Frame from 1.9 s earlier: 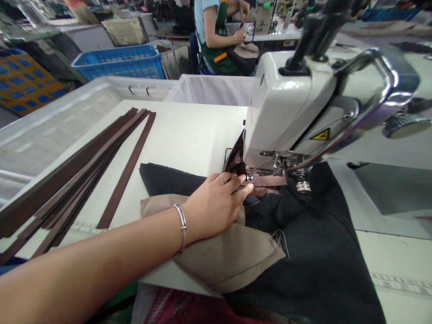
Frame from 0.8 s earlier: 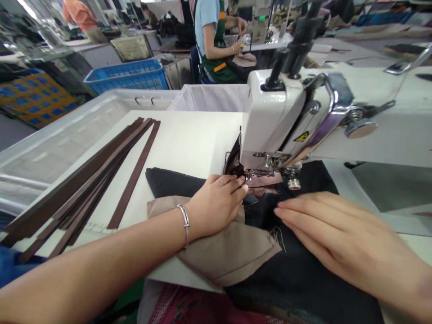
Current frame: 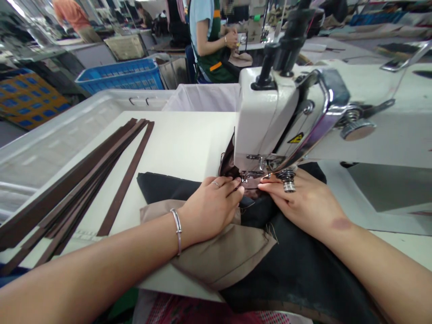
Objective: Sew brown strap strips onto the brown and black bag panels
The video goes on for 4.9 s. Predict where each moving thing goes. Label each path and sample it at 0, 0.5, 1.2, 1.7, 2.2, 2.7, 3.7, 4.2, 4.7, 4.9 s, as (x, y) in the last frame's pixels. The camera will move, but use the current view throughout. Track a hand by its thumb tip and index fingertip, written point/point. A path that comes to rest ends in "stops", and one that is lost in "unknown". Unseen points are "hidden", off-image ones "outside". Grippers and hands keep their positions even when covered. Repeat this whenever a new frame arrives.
black, brown and tan bag panel: (251, 230) (252, 229) (253, 224) (253, 221) (253, 220) (243, 213) (256, 204) (256, 200) (254, 197) (255, 195)
left hand: (239, 206)/(246, 190) (239, 205)/(245, 190) (239, 199)/(245, 187) (239, 198)/(244, 188) (239, 196)/(244, 185) (225, 171)/(234, 168) (219, 212)/(236, 203) (227, 221)/(245, 206) (228, 221)/(245, 205) (229, 218)/(245, 204)
right hand: (271, 189)/(262, 188) (264, 192)/(251, 190) (263, 189)/(252, 186) (263, 188)/(251, 185) (263, 186)/(252, 183) (268, 218)/(253, 196) (272, 221)/(251, 210) (245, 237)/(238, 219) (245, 239)/(235, 219) (245, 236)/(235, 216)

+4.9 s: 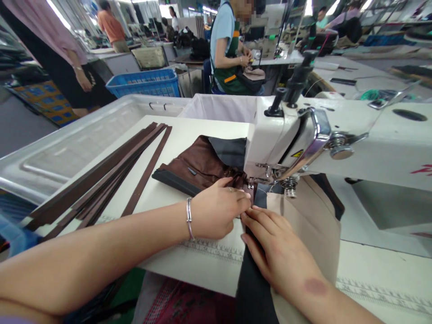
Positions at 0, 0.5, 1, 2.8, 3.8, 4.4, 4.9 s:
black, brown and tan bag panel: (260, 200) (259, 198) (250, 219) (250, 246) (262, 226) (260, 216) (262, 219)
left hand: (234, 218)/(251, 207) (221, 207)/(241, 193) unknown
right hand: (248, 235)/(241, 217) (251, 226)/(243, 210) (250, 227)/(241, 210) (248, 218)/(253, 200) (318, 217)/(318, 202) (271, 177)/(279, 176) (337, 207)/(333, 196)

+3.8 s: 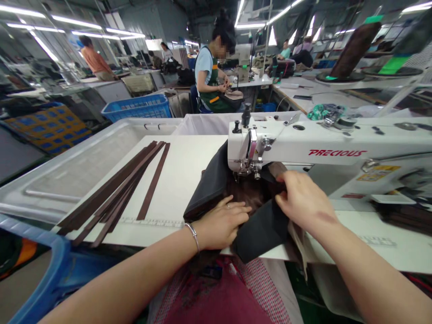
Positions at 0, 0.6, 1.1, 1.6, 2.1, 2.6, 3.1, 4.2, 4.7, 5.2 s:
black, brown and tan bag panel: (246, 205) (246, 202) (246, 201) (243, 204) (242, 206) (245, 206) (245, 206) (246, 198) (244, 193) (241, 187)
left hand: (237, 229)/(249, 225) (235, 229)/(247, 226) (232, 236)/(246, 231) (221, 289)/(234, 228) (211, 255)/(231, 238) (234, 222)/(234, 225) (236, 246)/(235, 241) (237, 221)/(243, 209) (237, 209)/(240, 202) (240, 225)/(240, 203)
right hand: (280, 192)/(280, 183) (252, 174)/(258, 172) (292, 185)/(290, 179) (265, 255)/(247, 222) (260, 261)/(240, 245) (265, 269)/(241, 250) (264, 270)/(244, 246) (263, 259)/(238, 230) (243, 238)/(237, 214) (252, 223)/(240, 206)

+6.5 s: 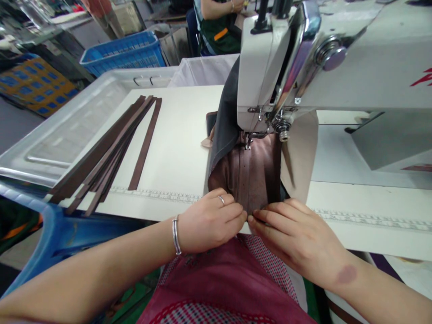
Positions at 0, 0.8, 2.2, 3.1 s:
black, brown and tan bag panel: (250, 167) (250, 157) (232, 108) (233, 82)
left hand: (243, 223)/(244, 219) (239, 219)/(243, 216) (239, 163)/(245, 157) (236, 144)/(237, 144)
right hand: (263, 233)/(251, 225) (262, 230)/(246, 216) (255, 172)/(250, 156) (254, 168)/(250, 154)

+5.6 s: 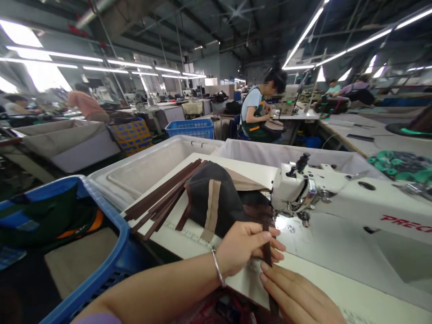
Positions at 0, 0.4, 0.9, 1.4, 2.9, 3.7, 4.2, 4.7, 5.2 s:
black, brown and tan bag panel: (226, 200) (224, 198) (230, 203) (232, 202) (232, 202) (237, 211) (245, 154) (244, 184) (244, 184)
left hand: (277, 239)/(282, 241) (271, 216)/(273, 218) (271, 223)/(270, 224) (273, 224)/(272, 224) (272, 220)/(272, 222) (248, 206)/(252, 185) (219, 137)/(218, 135) (231, 198)/(224, 190) (235, 187)/(225, 188)
right hand: (282, 313)/(263, 282) (279, 258)/(268, 249) (278, 248)/(269, 246) (279, 248)/(269, 243) (285, 236)/(278, 224) (285, 238)/(279, 228) stops

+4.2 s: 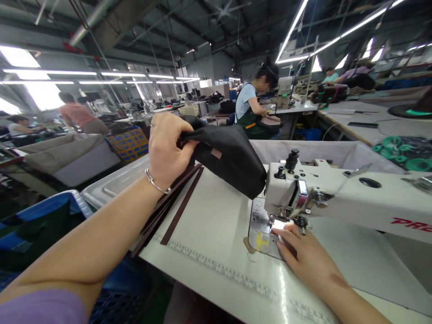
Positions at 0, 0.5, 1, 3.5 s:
black, brown and tan bag panel: (226, 155) (236, 187) (235, 187) (214, 207)
left hand: (194, 139)/(192, 137) (221, 203)/(215, 194) (225, 190)/(215, 193) unknown
right hand: (281, 243)/(276, 232) (281, 243)/(275, 233) (282, 243)/(277, 233) (231, 222)/(242, 221)

